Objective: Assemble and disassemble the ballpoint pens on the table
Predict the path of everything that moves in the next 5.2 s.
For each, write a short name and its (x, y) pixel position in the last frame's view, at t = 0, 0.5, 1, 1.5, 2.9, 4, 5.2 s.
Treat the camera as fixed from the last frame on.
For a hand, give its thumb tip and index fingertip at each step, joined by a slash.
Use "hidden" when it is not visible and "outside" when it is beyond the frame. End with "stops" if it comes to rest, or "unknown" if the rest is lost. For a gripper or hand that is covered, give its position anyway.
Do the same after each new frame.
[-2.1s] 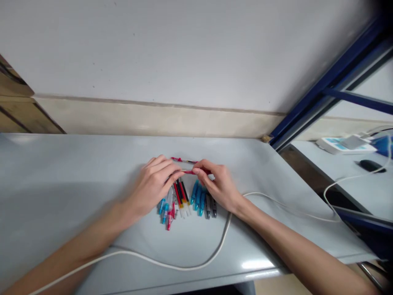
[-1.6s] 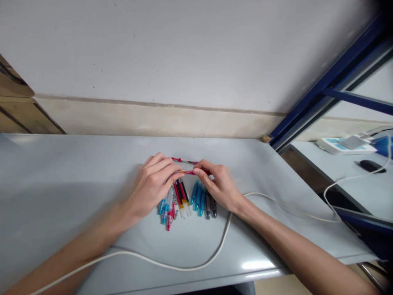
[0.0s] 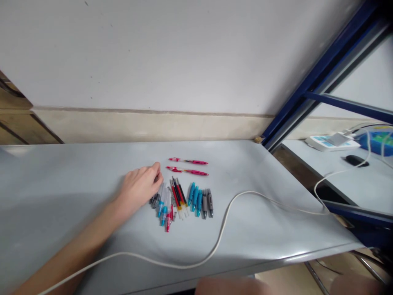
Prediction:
clear pen barrel with black clip: (154, 197) (154, 197) (154, 197) (160, 177) (172, 176) (165, 175) (164, 177)
black ink refill: (182, 193) hidden hidden hidden (189, 170) (183, 165) (176, 173)
left hand: (159, 174)/(158, 178) (159, 174)/(155, 177) (161, 174)/(156, 178) (164, 172)/(159, 176) (177, 178)/(180, 177) (174, 171)/(178, 173) (174, 177)/(174, 183)

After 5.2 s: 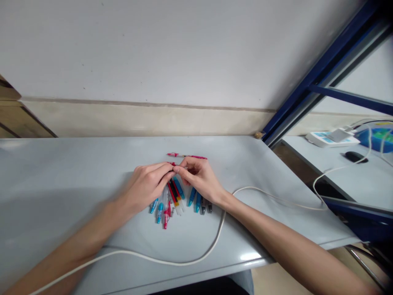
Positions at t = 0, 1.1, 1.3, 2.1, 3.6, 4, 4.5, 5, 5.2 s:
clear pen barrel with black clip: (161, 172) (154, 169) (152, 169) (158, 172) (161, 172) (162, 172) (160, 174) (157, 175) (155, 176)
small pen spring: hidden hidden hidden (183, 157) (180, 167) (179, 167) (177, 171) hidden hidden
left hand: (172, 172)/(172, 178) (162, 165)/(164, 169) (160, 164)/(163, 167) (167, 170)/(172, 173) (169, 171)/(174, 175) (169, 171)/(175, 173) (174, 174)/(177, 174) (177, 177)/(174, 181) (173, 174)/(176, 175)
right hand: (174, 167)/(182, 178) (181, 197)/(177, 195) (172, 210)/(172, 203) (190, 155)/(185, 157) (184, 164)/(182, 167) (185, 165)/(182, 167) (182, 171)/(177, 172) (180, 173)/(176, 172) (181, 169)/(178, 169)

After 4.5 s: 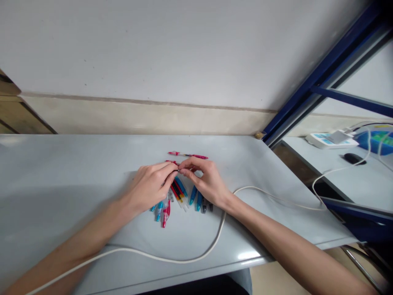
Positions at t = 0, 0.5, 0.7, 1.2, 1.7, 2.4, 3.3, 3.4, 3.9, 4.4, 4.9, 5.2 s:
clear pen barrel with black clip: (161, 172) (158, 173) (156, 174) (151, 170) (148, 169) (148, 172) (150, 173) (152, 174) (157, 173) stops
gray pen grip section: (204, 206) (204, 206) (204, 206) (204, 206) (204, 206) (204, 206) (204, 159) (203, 164) (193, 162) stops
left hand: (175, 172)/(179, 172) (178, 175)/(175, 179) (175, 172)/(178, 173) (169, 166)/(174, 166) (167, 163)/(171, 167) (167, 164)/(169, 170) (170, 168)/(171, 172) (172, 169)/(173, 174) (175, 171)/(176, 178) (175, 171)/(176, 177) (175, 171)/(180, 173) (175, 170)/(179, 173)
right hand: (183, 170)/(179, 170) (181, 172)/(178, 171) (183, 168)/(180, 168) (202, 150)/(197, 151) (194, 161)/(188, 161) (204, 208)/(191, 177) (201, 139)/(206, 164) (200, 145)/(204, 171) (187, 162)/(186, 161) (191, 158)/(187, 161) stops

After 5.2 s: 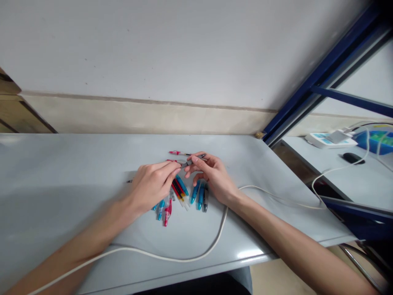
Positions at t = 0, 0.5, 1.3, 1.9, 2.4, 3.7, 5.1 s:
clear pen barrel with black clip: (160, 172) (161, 172) (167, 171) (169, 172) (171, 167) (176, 167) (173, 162)
gray pen grip section: (196, 160) (195, 162) (189, 163) (184, 166) (190, 165) (192, 163) (195, 156)
left hand: (176, 169)/(180, 172) (176, 169)/(180, 170) (175, 168)/(178, 169) (177, 168)/(181, 169) (168, 169)/(188, 162) (174, 166)/(176, 167) (170, 161)/(172, 164)
right hand: (193, 157)/(190, 161) (189, 163)/(184, 162) (190, 162)/(189, 161) (186, 166)/(186, 166) (191, 162)/(191, 174) (192, 160)/(198, 173) (199, 156)/(198, 163)

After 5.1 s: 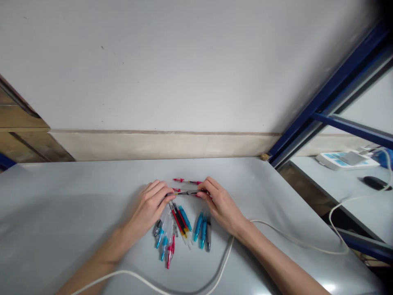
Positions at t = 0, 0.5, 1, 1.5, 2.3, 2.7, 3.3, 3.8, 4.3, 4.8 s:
red ballpoint pen: (183, 191) (183, 191) (183, 191) (188, 194) (184, 200) stops
gray pen grip section: (196, 192) (194, 192) (193, 198) (200, 200) (204, 200) stops
clear pen barrel with black clip: (160, 223) (160, 223) (160, 223) (160, 223) (161, 208) (158, 205) (156, 206) (158, 207) (164, 213) (164, 211)
red ink refill: (176, 219) (176, 219) (176, 219) (176, 219) (176, 219) (176, 219) (176, 221) (195, 205) (192, 191) (187, 192)
left hand: (173, 195)/(174, 197) (172, 194)/(174, 193) (170, 193)/(173, 192) (173, 198)/(180, 192) (164, 199)/(157, 207) (165, 197)/(160, 201) (164, 198)/(160, 202) (170, 196)/(172, 193) (176, 203)/(179, 202) (174, 200)/(178, 203)
right hand: (200, 190)/(200, 196) (198, 190)/(200, 198) (200, 193)/(204, 204) (204, 202)/(211, 202) (183, 221)/(181, 222) (185, 217)/(185, 219) (178, 207)/(180, 210) (186, 193)/(194, 206) (195, 186)/(197, 191) (195, 188)/(193, 186)

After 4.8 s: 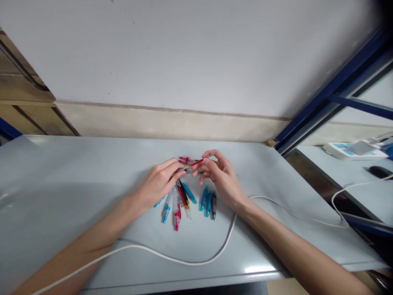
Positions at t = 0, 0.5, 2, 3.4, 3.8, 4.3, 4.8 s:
clear pen barrel with black clip: (176, 172) (181, 176) (173, 175) (177, 176) (175, 180) stops
red ink refill: (197, 162) (192, 172) (183, 170) (185, 172) hidden hidden hidden
gray pen grip section: (214, 206) (214, 206) (214, 206) (214, 206) (214, 206) (214, 206) (221, 162)
left hand: (183, 171)/(186, 174) (188, 177)/(191, 179) (181, 169)/(176, 179) (184, 174)/(181, 181) (190, 182)/(186, 189) (188, 177)/(188, 181) (187, 176)/(184, 183)
right hand: (206, 157)/(203, 158) (191, 172)/(195, 177) (182, 195)/(180, 194) (195, 170)/(194, 169) (189, 179)/(191, 179) (214, 227)/(219, 181) (223, 140)/(217, 166)

